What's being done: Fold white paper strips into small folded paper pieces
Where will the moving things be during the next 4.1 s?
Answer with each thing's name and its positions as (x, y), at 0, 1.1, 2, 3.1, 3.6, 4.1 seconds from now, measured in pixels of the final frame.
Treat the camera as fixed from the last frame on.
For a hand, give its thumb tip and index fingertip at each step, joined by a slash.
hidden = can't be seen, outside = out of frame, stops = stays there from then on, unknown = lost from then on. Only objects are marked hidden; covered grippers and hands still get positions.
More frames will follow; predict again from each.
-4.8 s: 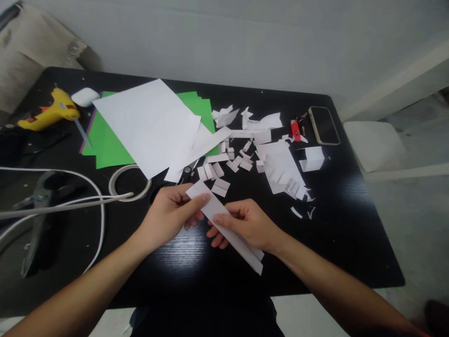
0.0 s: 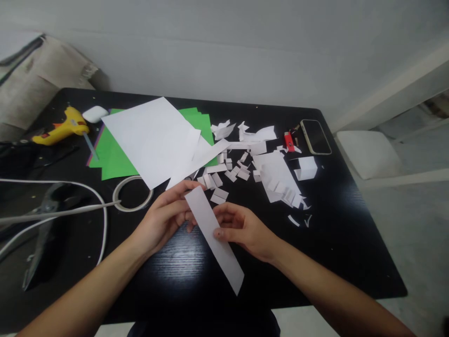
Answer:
long white paper strip: (216, 237) (231, 251) (215, 247) (211, 243) (218, 247) (223, 245)
left hand: (197, 199)/(203, 189) (215, 235)/(228, 223) (211, 281)/(215, 252) (213, 282)/(211, 260) (208, 281)/(211, 261) (217, 240)/(216, 250)
right hand: (213, 236)/(211, 218) (262, 252)/(253, 247) (229, 273)/(217, 253) (244, 235)/(245, 242) (260, 231)/(262, 235) (232, 245)/(229, 251)

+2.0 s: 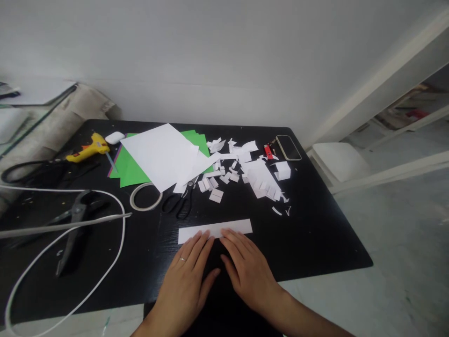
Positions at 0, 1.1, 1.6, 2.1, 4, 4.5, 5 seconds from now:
left hand: (214, 266)/(215, 239) (215, 266)/(212, 248) (211, 265)/(213, 247) (217, 230)/(216, 239) (174, 223)/(170, 233) (174, 223)/(170, 234) (174, 221)/(170, 229)
right hand: (228, 255)/(217, 239) (238, 225)/(239, 230) (250, 218)/(252, 221) (229, 233)/(227, 238) unknown

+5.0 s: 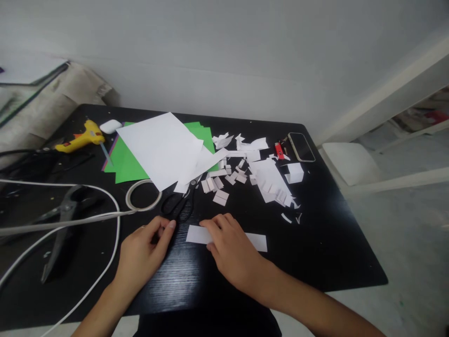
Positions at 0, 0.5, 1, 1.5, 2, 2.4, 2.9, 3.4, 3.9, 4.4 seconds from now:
long white paper strip: (226, 238) (225, 220) (220, 233) (221, 236) (220, 236) (217, 237) (196, 240) (199, 246) (197, 236) (196, 234)
left hand: (173, 225)/(169, 231) (191, 206)/(190, 206) (215, 201)/(212, 208) (218, 207)/(218, 215) (219, 201)/(215, 211) (218, 204)/(217, 215) (223, 219)/(209, 221) (223, 220)/(208, 224) (221, 218)/(207, 221) (219, 216)/(210, 218)
right hand: (214, 239)/(199, 230) (222, 212)/(213, 201) (218, 200)/(218, 205) (222, 204)/(224, 207) (222, 206)/(218, 194) (224, 206)/(218, 195) (226, 217)/(228, 209) (225, 210)/(226, 212) (223, 215)/(215, 202) (222, 210)/(219, 204)

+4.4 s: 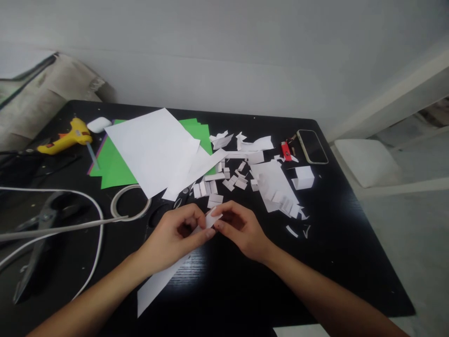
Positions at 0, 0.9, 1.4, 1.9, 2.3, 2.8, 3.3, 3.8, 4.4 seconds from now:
long white paper strip: (180, 259) (185, 265) (194, 267) (197, 266) (198, 268) (208, 254) (224, 249) (228, 250) (229, 263)
left hand: (213, 230)/(203, 231) (216, 225)/(209, 235) (214, 223)/(211, 225) (214, 223)/(211, 231) (215, 223)/(210, 231) (205, 216)/(205, 220) (202, 215)/(200, 221) (207, 221)/(203, 229) (215, 229)/(205, 241)
right hand: (215, 225)/(213, 217) (214, 221)/(218, 211) (215, 219)/(218, 210) (215, 218)/(216, 210) (216, 218)/(215, 209) (205, 239)/(210, 233) (210, 229)/(210, 231) (215, 220)/(214, 225) (215, 220)/(215, 225)

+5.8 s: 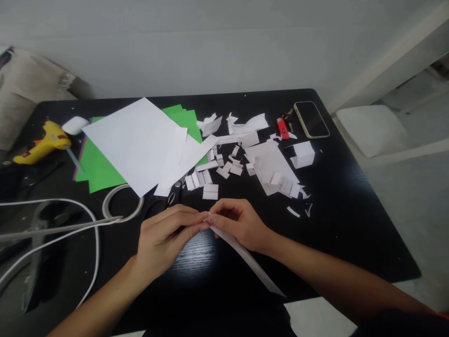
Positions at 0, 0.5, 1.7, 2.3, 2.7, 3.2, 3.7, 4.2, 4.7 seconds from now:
long white paper strip: (243, 254) (243, 250) (236, 243) (237, 244) (236, 244) (236, 245) (237, 246) (222, 235) (221, 234)
left hand: (204, 225)/(209, 221) (196, 218)/(204, 216) (196, 211)/(194, 222) (197, 213)/(195, 222) (196, 213)/(195, 222) (203, 215)/(203, 224) (203, 214)/(203, 223) (198, 208)/(197, 215) (200, 210)/(199, 217)
right hand: (206, 220)/(209, 223) (206, 216)/(210, 221) (202, 221)/(203, 228) (203, 220)/(204, 228) (203, 223)/(206, 231) (202, 226)/(204, 237) (200, 226)/(204, 235) (201, 222)/(199, 233) (200, 223)/(200, 235)

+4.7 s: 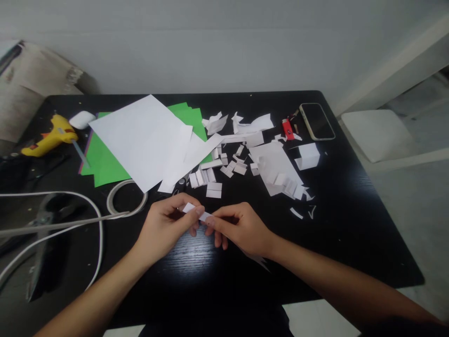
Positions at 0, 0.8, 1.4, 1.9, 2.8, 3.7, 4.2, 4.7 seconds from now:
long white paper strip: (224, 232) (217, 221) (207, 218) (200, 213) (198, 216) (183, 206) (171, 207) (163, 205)
left hand: (204, 208)/(203, 214) (201, 204)/(198, 211) (197, 202)/(194, 209) (200, 202)/(198, 211) (205, 209)/(204, 219) (204, 208)/(204, 217) (205, 207)/(204, 211) (202, 206)/(201, 209)
right hand: (204, 220)/(203, 232) (207, 216)/(206, 231) (206, 220)/(202, 228) (207, 219)/(203, 230) (204, 223)/(204, 235) (207, 220)/(205, 227) (208, 216)/(206, 224) (210, 213)/(207, 220)

